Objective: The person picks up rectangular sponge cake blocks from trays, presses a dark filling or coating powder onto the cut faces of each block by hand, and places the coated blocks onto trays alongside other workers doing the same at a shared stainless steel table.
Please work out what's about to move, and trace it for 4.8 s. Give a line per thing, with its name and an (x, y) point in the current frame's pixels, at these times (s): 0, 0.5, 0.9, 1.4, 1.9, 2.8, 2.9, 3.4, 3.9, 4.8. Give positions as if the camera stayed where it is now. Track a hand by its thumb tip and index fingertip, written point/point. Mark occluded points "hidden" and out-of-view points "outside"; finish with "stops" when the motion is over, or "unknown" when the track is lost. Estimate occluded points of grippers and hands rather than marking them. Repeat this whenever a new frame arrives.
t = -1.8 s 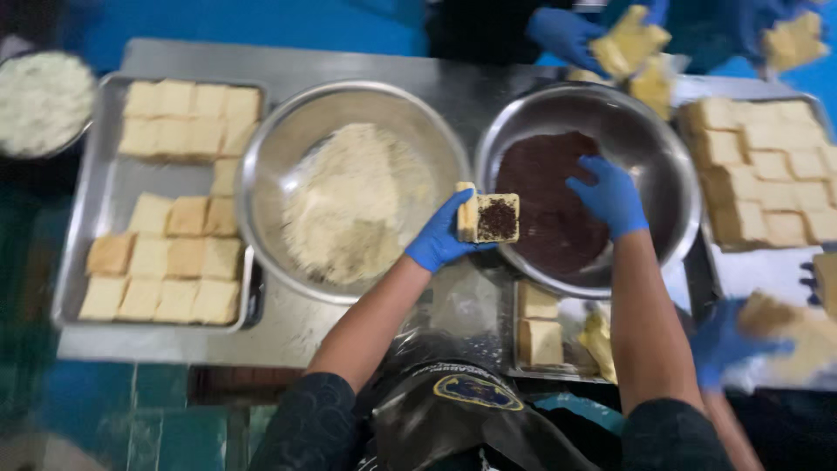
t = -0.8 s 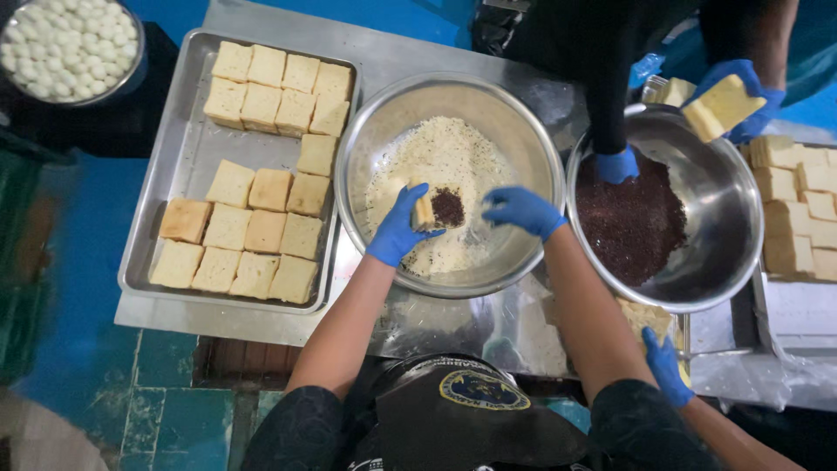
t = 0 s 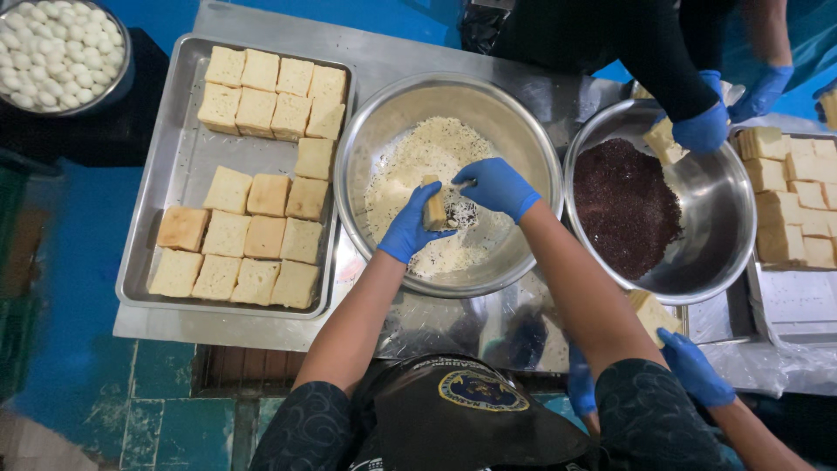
sliced sponge cake block: (443, 208) (442, 207) (454, 210) (423, 182) (187, 156) (194, 182) stops
sliced sponge cake block: hidden hidden hidden hidden hidden hidden hidden (635, 316) (635, 316) (628, 300)
left hand: (435, 186)/(436, 183) (432, 184)/(435, 184) (452, 201)/(445, 174) (447, 191)/(400, 154) (231, 164)/(168, 138) (218, 188)/(196, 152) (215, 176)/(193, 140) (248, 145)/(230, 131) (560, 299)/(568, 279) (641, 290)/(634, 267)
right hand: (462, 190)/(458, 181) (467, 204)/(459, 194) (485, 206)/(467, 205) (444, 204)/(430, 189) (443, 216)/(431, 200) (478, 231)/(468, 218) (484, 230)/(474, 218) (664, 328)/(684, 318) (596, 361)/(658, 339) (654, 319)/(666, 286)

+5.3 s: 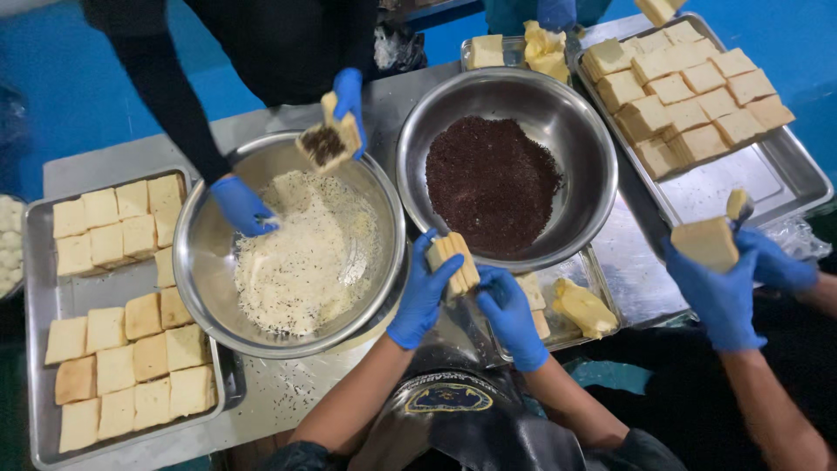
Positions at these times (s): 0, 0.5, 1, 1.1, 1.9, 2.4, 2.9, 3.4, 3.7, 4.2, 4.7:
sliced sponge cake block: (452, 263) (442, 251) (432, 256) (433, 255) (457, 207) (473, 207) (473, 206) (473, 207) (472, 206) (335, 243) (249, 294)
left hand: (455, 257)/(439, 232) (420, 251)/(427, 232) (417, 255)/(431, 235) (410, 253)/(425, 231) (438, 204)/(448, 188) (457, 197)/(468, 188) (459, 196)/(469, 188) (457, 197)/(465, 187) (456, 197)/(466, 187) (307, 256)/(315, 226) (226, 311)/(226, 281)
right hand: (474, 296)/(479, 278) (466, 252)/(460, 223) (455, 262)/(451, 235) (477, 235)/(471, 220) (502, 238)/(496, 240) (498, 188)/(492, 187) (495, 193)/(488, 190) (485, 194)/(479, 189) (480, 194)/(474, 188) (423, 224)/(419, 205) (330, 315)/(346, 290)

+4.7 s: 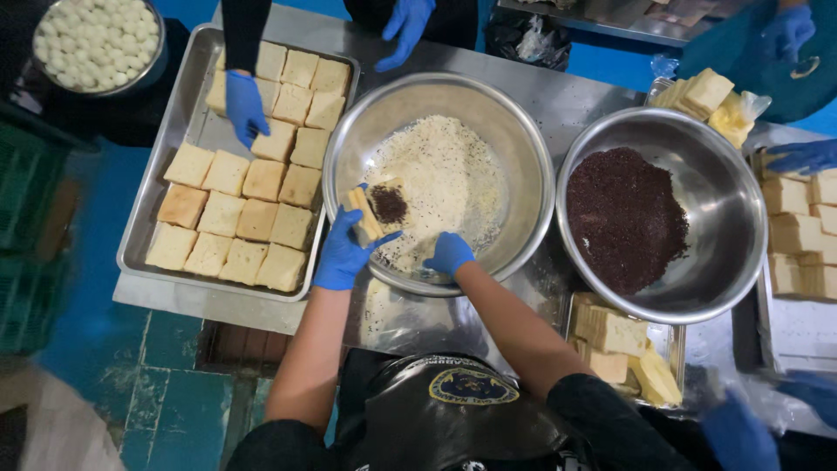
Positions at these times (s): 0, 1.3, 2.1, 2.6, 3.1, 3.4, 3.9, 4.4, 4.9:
sliced sponge cake block: (375, 209) (442, 211) (434, 211) (432, 208) (416, 197) (304, 161) (239, 135) (249, 140) (252, 139)
left hand: (357, 215)/(361, 187) (428, 202)/(435, 187) (424, 203)/(433, 184) (419, 204)/(429, 188) (418, 195)/(408, 166) (303, 160)/(299, 137) (255, 133)/(228, 113) (273, 138)/(247, 120) (266, 115)/(252, 93)
right hand: (416, 263)/(436, 247) (462, 201)/(457, 189) (454, 208)/(443, 197) (482, 190)/(483, 171) (440, 210)/(430, 195) (409, 198)/(401, 185) (482, 231)/(475, 222) (480, 231)/(473, 222) (664, 341)/(685, 333)

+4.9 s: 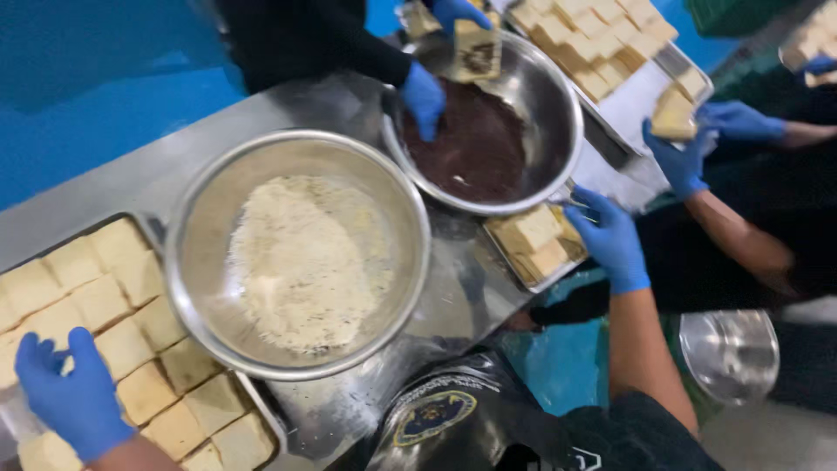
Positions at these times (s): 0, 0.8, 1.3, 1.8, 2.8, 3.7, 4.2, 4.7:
sliced sponge cake block: (530, 230) (541, 240) (529, 216) (446, 231) (463, 164) (465, 163) (457, 170) (286, 272)
left hand: (83, 343)/(42, 337) (528, 229)/(522, 216) (522, 218)/(509, 199) (428, 235)/(430, 210) (454, 155)/(446, 150) (456, 152)/(452, 148) (437, 167)/(447, 160) (266, 292)/(261, 267)
right hand: (567, 212)/(574, 192) (537, 261)/(534, 190) (552, 221)/(545, 184) (506, 163)/(499, 146) (491, 145)/(482, 145) (474, 150)/(466, 148) (489, 140)/(478, 132) (356, 263)/(329, 220)

